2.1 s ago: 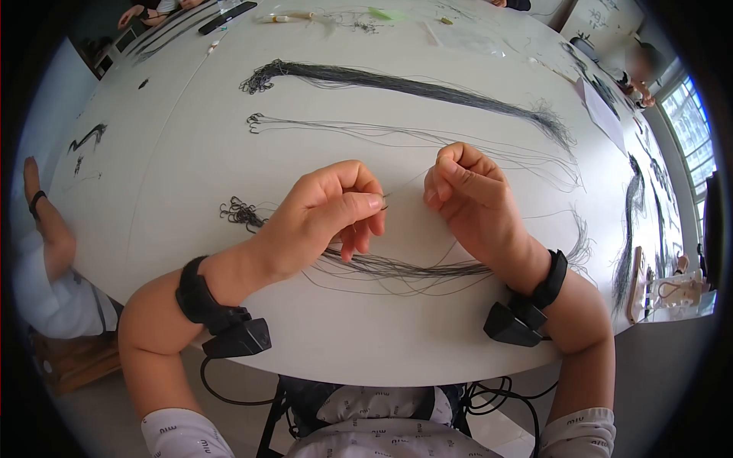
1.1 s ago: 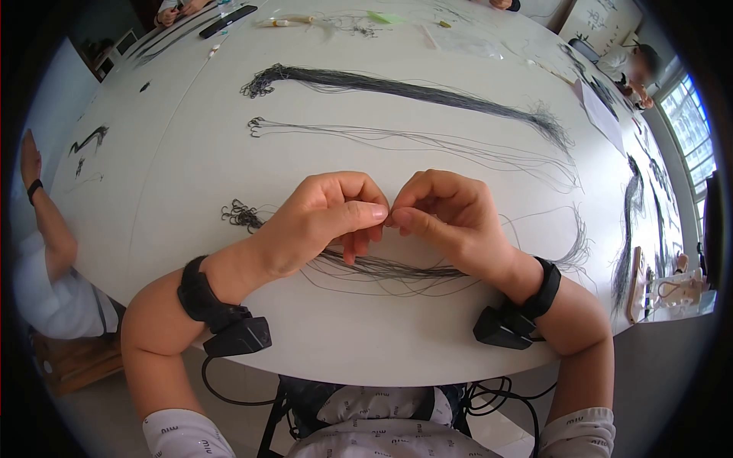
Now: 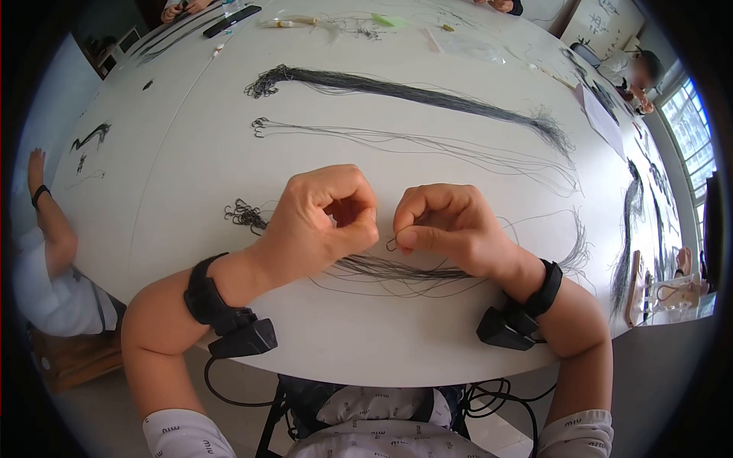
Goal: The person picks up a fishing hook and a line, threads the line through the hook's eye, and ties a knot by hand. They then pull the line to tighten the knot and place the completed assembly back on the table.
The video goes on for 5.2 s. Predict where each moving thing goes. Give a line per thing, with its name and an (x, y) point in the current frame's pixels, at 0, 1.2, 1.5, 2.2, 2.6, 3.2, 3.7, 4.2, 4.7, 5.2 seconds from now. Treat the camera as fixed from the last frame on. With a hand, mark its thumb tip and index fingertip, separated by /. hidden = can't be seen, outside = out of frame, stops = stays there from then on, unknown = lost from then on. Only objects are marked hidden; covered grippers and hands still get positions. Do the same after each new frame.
fishing hook with black line: (393, 242) (390, 210) (387, 205) (383, 207) (383, 204) (387, 201) (390, 202) (389, 200) (392, 212) (391, 213)
left hand: (371, 216)/(362, 223) (381, 210)/(379, 228) (372, 203)/(370, 223) (370, 203)/(366, 223) (370, 201)/(369, 221) (377, 198)/(373, 218) (379, 199)/(377, 221) (380, 207)/(374, 214) (366, 214)/(376, 213) (371, 217)/(378, 212)
right hand: (402, 237)/(401, 236) (413, 199)/(415, 203) (425, 184)/(425, 189) (442, 164)/(437, 173) (475, 150)/(470, 144) (420, 200)/(415, 159) (411, 203)/(410, 202) (425, 192)/(417, 191) (407, 221)/(408, 213) (406, 218)/(407, 211)

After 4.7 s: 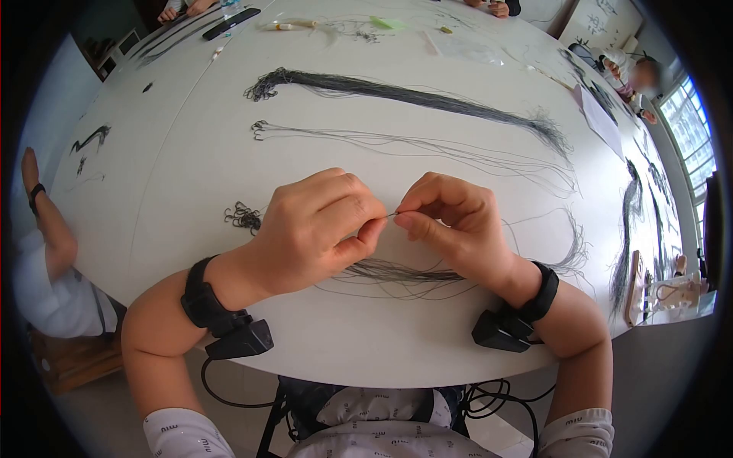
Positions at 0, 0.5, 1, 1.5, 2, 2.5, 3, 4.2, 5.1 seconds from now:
fishing hook with black line: (391, 214) (390, 215) (392, 207) (389, 215) (391, 209) (390, 217) (391, 214) (368, 185) (386, 206)
left hand: (365, 217)/(374, 216) (370, 219)/(376, 214) (368, 212)/(375, 206) (378, 223)/(376, 220) (372, 217)/(372, 215) (373, 224)/(372, 221) (378, 221)/(386, 212) (348, 184)/(351, 177) (370, 200)/(375, 197)
right hand: (406, 223)/(407, 215) (404, 220)/(405, 213) (408, 217)/(409, 208) (404, 222)/(405, 215) (411, 214)/(414, 208) (403, 224)/(407, 213) (406, 214)/(404, 219) (410, 220)/(403, 199) (397, 267)/(398, 269)

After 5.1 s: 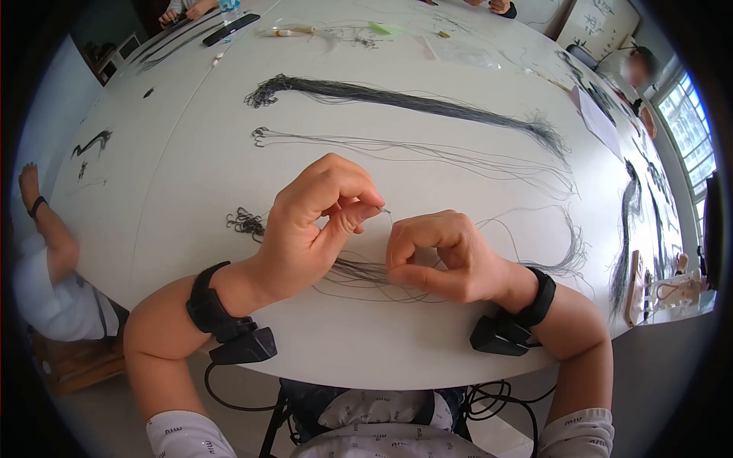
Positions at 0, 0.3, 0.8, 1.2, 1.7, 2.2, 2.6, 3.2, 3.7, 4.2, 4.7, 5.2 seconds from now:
fishing hook with black line: (385, 211) (386, 212) (391, 218) (392, 218) (391, 213) (392, 215) (390, 220) (392, 229) (343, 174) (404, 144) hidden hidden
left hand: (369, 206)/(373, 202) (370, 206)/(375, 207) (380, 218)/(384, 212) (384, 224)/(383, 217) (377, 215)/(377, 212) (373, 221)/(378, 218) (374, 225)/(378, 222) (380, 235)/(384, 227) (308, 158)/(316, 145) (257, 133)/(264, 121) (253, 139)/(261, 125) (263, 148)/(265, 133)
right hand: (396, 270)/(397, 272) (406, 225)/(399, 223) (402, 228)/(398, 220) (408, 225)/(402, 216) (398, 243)/(403, 240) (399, 232)/(406, 220) (406, 225)/(398, 213) (398, 231)/(397, 224) (438, 230)/(426, 224) (579, 155)/(580, 158) (563, 176)/(562, 166) (505, 176)/(502, 149)

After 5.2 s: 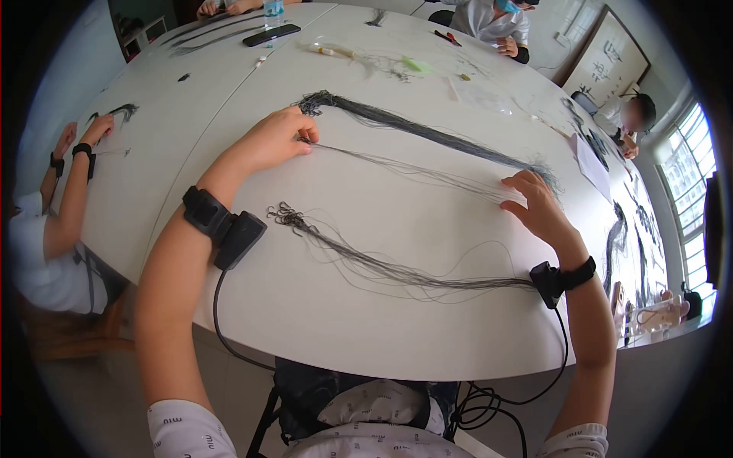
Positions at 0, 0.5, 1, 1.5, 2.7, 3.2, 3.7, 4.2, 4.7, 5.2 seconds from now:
fishing hook with black line: hidden hidden hidden hidden (305, 252) (309, 256) (413, 225) (553, 190) (430, 192) (410, 217)
thin bundle of hooked lines: (426, 173) (418, 172) (402, 172) stops
left hand: (306, 153)/(310, 140) (305, 147)/(303, 141) (291, 214)/(293, 195) (282, 227)/(292, 209) (283, 224)/(291, 210) (285, 223)/(293, 209) (281, 221)/(290, 209) (339, 200)/(335, 192) (404, 226)/(398, 227) (412, 197)/(411, 207)
right hand: (507, 206)/(507, 184) (505, 201)/(506, 197) (415, 228)/(416, 227) (310, 240)/(314, 235) (320, 246)/(315, 242) (326, 259)/(326, 256) (419, 196)/(419, 202) (572, 149)/(563, 154) (438, 197)/(440, 198) (421, 224)/(425, 220)

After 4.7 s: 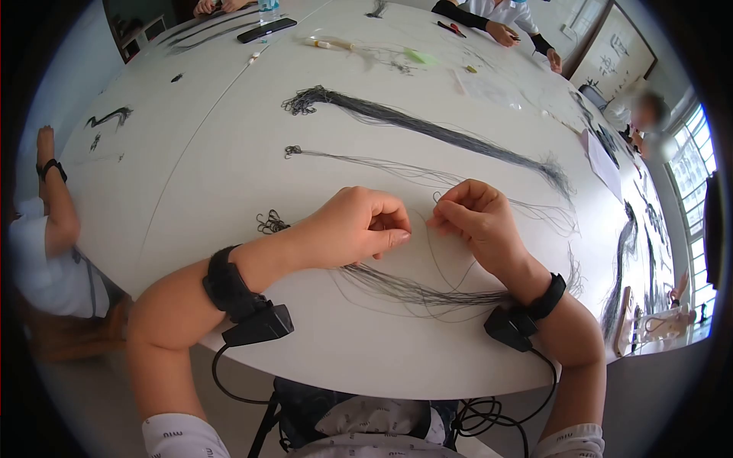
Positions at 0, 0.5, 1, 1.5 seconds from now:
fishing hook with black line: (436, 200) (414, 230) (416, 230) (409, 219)
left hand: (407, 240)/(400, 241) (416, 210)/(415, 219) (410, 231)/(411, 225) (403, 217)/(415, 204)
right hand: (445, 206)/(448, 206) (426, 237)/(431, 232) (424, 236)/(429, 222) (427, 236)/(418, 210)

